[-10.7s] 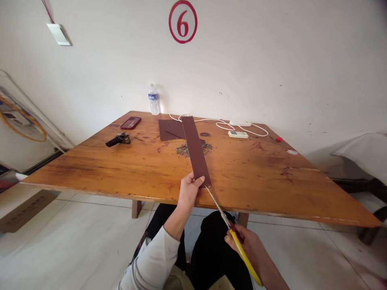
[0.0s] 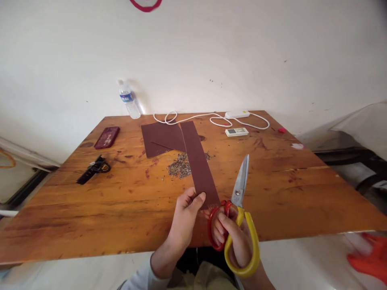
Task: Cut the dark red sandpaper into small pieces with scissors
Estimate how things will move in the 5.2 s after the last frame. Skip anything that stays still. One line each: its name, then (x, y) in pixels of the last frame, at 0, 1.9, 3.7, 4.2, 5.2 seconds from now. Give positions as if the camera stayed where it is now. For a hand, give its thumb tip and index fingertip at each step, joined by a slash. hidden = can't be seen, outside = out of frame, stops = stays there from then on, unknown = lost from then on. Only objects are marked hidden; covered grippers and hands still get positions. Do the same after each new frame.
long dark red sandpaper strip: (198, 162) (189, 168) (192, 170) (193, 179) (194, 163)
scissors with red and yellow handles: (236, 212) hidden (248, 277) (247, 275) (251, 267)
left hand: (209, 193)/(208, 196) (218, 209)/(213, 203) (217, 202)/(212, 210) (215, 201)/(208, 206) (217, 206)/(213, 203)

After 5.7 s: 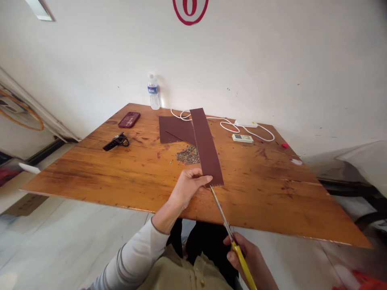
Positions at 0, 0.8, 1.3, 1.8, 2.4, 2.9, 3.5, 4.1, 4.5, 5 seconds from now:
long dark red sandpaper strip: (206, 145) (206, 148) (204, 149) (203, 154) (206, 146) (209, 141) (206, 146) (201, 149) (204, 151) (209, 145)
right hand: (226, 252)/(225, 248) (221, 248)/(221, 247) (215, 244)/(216, 251) (217, 241)/(219, 250) (228, 248)/(232, 250) (229, 248)/(234, 253) (229, 248)/(218, 250) (221, 245)/(220, 254) (227, 248)/(224, 242) (230, 248)/(228, 246)

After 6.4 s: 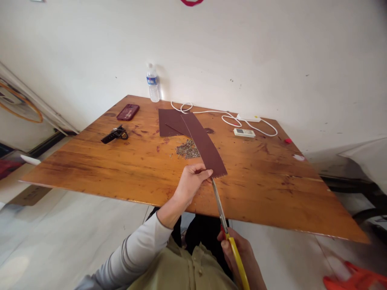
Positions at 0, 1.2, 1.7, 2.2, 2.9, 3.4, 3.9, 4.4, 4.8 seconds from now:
long dark red sandpaper strip: (203, 143) (206, 138) (209, 135) (208, 138) (197, 137) (192, 132) (196, 146) (204, 152) (225, 200)
scissors with red and yellow handles: hidden (233, 230) (233, 232) (233, 233) (227, 232) (226, 232) (226, 229) (234, 212) (257, 231)
left hand: (215, 171)/(211, 178) (215, 172)/(211, 176) (215, 173)/(213, 175) (215, 173)/(212, 176) (215, 169)/(209, 178) (214, 170)/(209, 180) (211, 168)/(204, 175) (203, 180)/(200, 186) (196, 197)/(198, 205)

